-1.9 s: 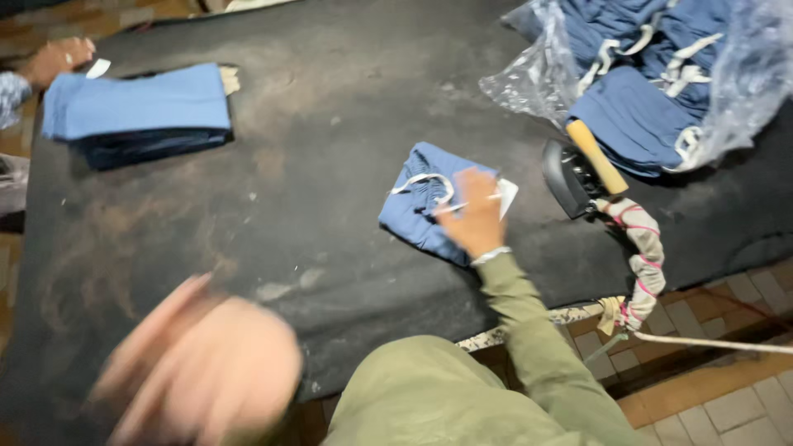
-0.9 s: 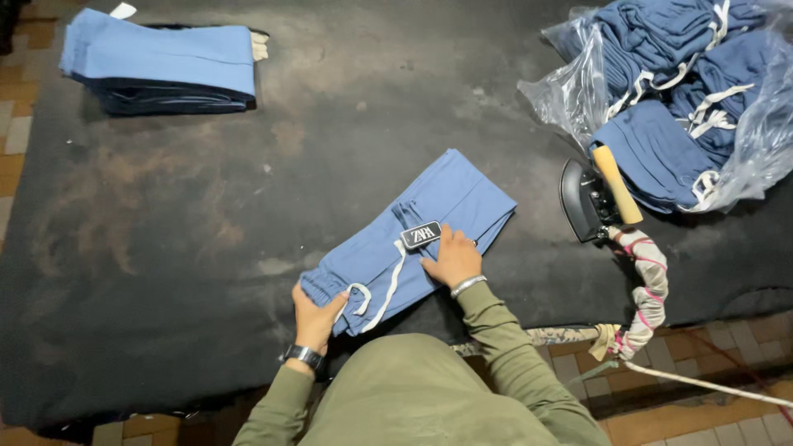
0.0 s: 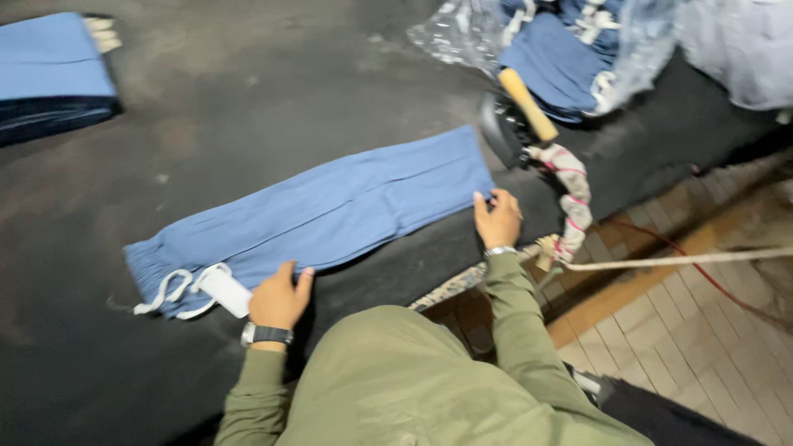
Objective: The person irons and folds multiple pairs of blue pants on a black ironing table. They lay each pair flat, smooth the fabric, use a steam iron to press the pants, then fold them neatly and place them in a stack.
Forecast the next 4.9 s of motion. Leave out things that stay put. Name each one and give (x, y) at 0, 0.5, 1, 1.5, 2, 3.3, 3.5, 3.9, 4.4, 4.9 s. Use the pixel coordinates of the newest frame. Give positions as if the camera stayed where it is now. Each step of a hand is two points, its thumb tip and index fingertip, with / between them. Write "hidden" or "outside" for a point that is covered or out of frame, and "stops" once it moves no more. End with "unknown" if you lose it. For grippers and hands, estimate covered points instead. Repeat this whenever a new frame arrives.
blue drawstring pants: (322, 217) (324, 216) (322, 211) (325, 213) (326, 208) (302, 196) stops
left hand: (309, 270)/(293, 263) (298, 279)/(287, 280) (290, 280)/(269, 283) (289, 279)/(274, 283) (263, 260)/(257, 268) (313, 240)/(297, 236) (372, 223)/(359, 190) (378, 231)/(375, 207) stops
right hand: (477, 195)/(493, 192) (476, 187)/(490, 185) (477, 171)/(484, 177) (485, 184)/(493, 181) (501, 166)/(503, 161) (470, 160)/(471, 152) (409, 159)/(415, 130) (439, 131)/(430, 104) (448, 121)/(450, 98) (448, 129)/(461, 92)

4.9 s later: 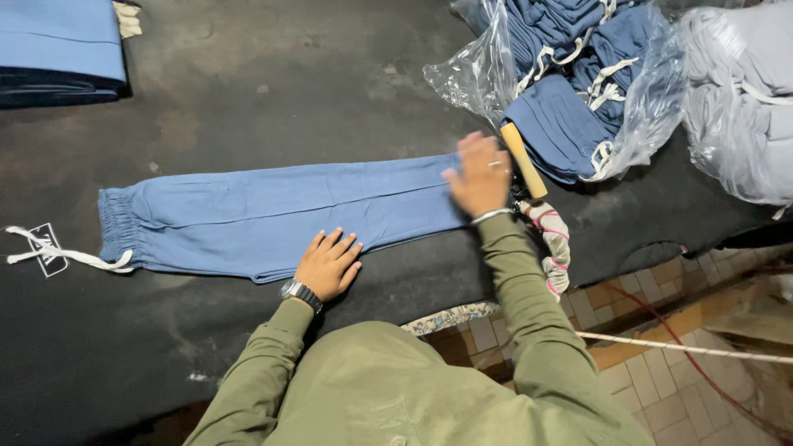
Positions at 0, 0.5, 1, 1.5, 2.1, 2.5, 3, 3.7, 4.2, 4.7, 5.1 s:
blue drawstring pants: (285, 217) (285, 218) (288, 216) (288, 216) (288, 216) (287, 216) (295, 215) (313, 221) (298, 224) (305, 195) (299, 198)
steam iron with wooden handle: (517, 170) (500, 164) (428, 171) (402, 187) (352, 184) (340, 182) (381, 233) (275, 217) (285, 179) (212, 206) (189, 248)
left hand: (358, 264)/(360, 244) (361, 264)/(365, 247) (309, 279)/(307, 270) (265, 271)/(255, 268) (262, 280)/(258, 276) (263, 280)/(261, 274) (259, 282)/(259, 279) (120, 257)/(104, 253) (138, 244)/(120, 242) (136, 247)/(120, 252) (129, 258)/(95, 250)
right hand: (447, 175)/(465, 142) (509, 167)/(523, 153) (433, 171)/(450, 158) (414, 187)/(419, 175) (370, 174)/(366, 165) (357, 174)/(355, 167) (395, 230)/(395, 219) (292, 215)/(290, 202) (276, 179)/(301, 171) (200, 209)/(224, 192) (179, 256)/(195, 237)

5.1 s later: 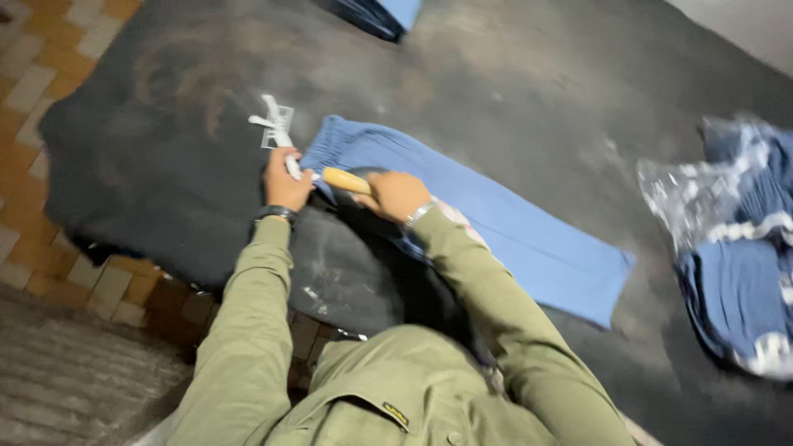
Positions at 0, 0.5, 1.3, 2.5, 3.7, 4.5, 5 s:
blue drawstring pants: (465, 208) (446, 212) (475, 224) (475, 206) (451, 206) stops
steam iron with wooden handle: (354, 190) (577, 251) (655, 297) (655, 297) (655, 297) (655, 297) (651, 283)
left hand: (310, 168)/(294, 148) (290, 161)/(271, 143) (403, 159)/(414, 129) (316, 156)/(302, 145) (297, 127)/(268, 106) (465, 254)/(469, 217) (438, 271)/(443, 241)
right hand: (356, 197)/(372, 188) (592, 252)/(609, 257) (638, 278)/(681, 265) (620, 318)/(623, 310) (587, 300)/(609, 305) (585, 263)/(622, 244) (683, 291)/(705, 297)

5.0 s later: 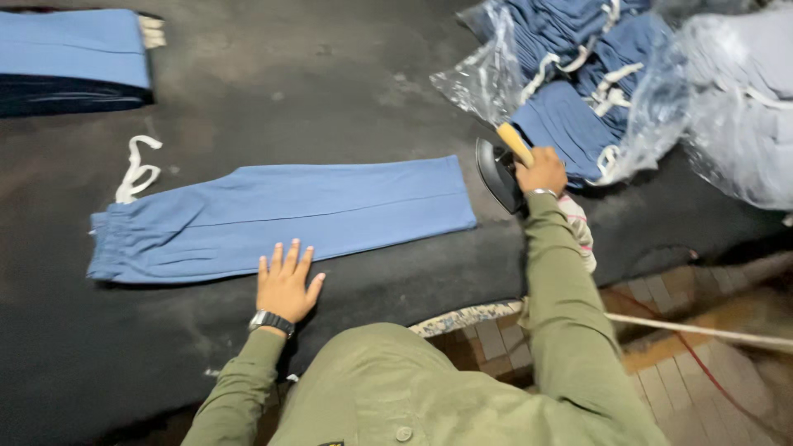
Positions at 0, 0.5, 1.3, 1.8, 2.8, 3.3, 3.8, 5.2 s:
blue drawstring pants: (285, 219) (285, 219) (291, 221) (296, 226) (295, 226) (305, 204) (306, 206) (280, 208)
steam iron with wooden handle: (506, 167) (413, 168) (316, 186) (267, 191) (274, 194) (213, 223) (215, 230) (500, 157)
left hand: (321, 275)/(309, 247) (321, 272)/(307, 244) (115, 255)/(94, 262) (117, 264)/(108, 258) (112, 263)/(105, 256) (98, 262)/(97, 259) (97, 272)/(88, 269) (398, 221)/(366, 176)
right hand: (517, 161)/(532, 154) (424, 167)/(430, 157) (311, 177)/(328, 176) (263, 192)/(284, 179) (281, 192)/(288, 177) (213, 222)/(227, 200) (240, 229)/(233, 213) (454, 155)/(432, 161)

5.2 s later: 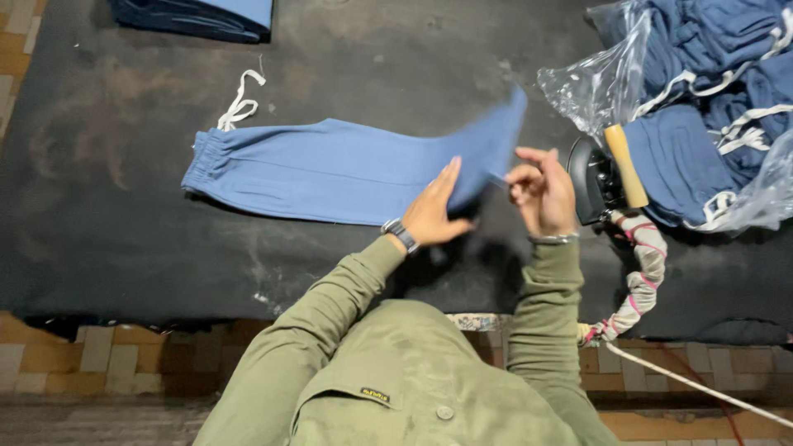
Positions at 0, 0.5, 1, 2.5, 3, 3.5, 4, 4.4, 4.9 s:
blue drawstring pants: (359, 173) (300, 173) (303, 173) (385, 212) (384, 7) (377, 50) stops
blue drawstring pants: (679, 165) (679, 165) (679, 165) (679, 165) (679, 165) (679, 165) (677, 167) (656, 154) (579, 129)
left hand: (471, 216)/(451, 162) (255, 189)/(241, 186) (258, 195)/(244, 191) (289, 204)/(275, 205) outside (276, 159)/(259, 144) (334, 228)/(328, 212) (324, 220)/(316, 210) (310, 201)/(317, 186)
right hand: (552, 163)/(525, 164) (377, 223)/(374, 187) (356, 165)/(378, 129) (466, 240)/(466, 236) (482, 65)/(487, 57) (590, 162)/(597, 161) (669, 200)/(669, 210) (691, 142)/(691, 144) (440, 205)/(442, 183)

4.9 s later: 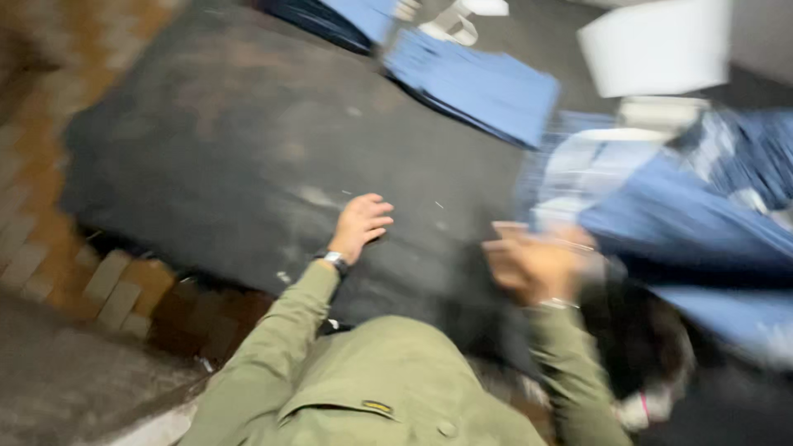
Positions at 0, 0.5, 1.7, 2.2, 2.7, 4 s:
blue drawstring pants: (657, 223) (433, 232) (415, 239) (478, 305) (405, 220) (383, 222)
left hand: (370, 208)/(379, 197) (365, 229)/(350, 195) (233, 167)/(255, 166) unknown
right hand: (500, 251)/(511, 232) (466, 290)/(487, 260) (554, 346)/(561, 328) (604, 371)/(623, 366) (547, 321)/(567, 322) (493, 312)/(503, 300)

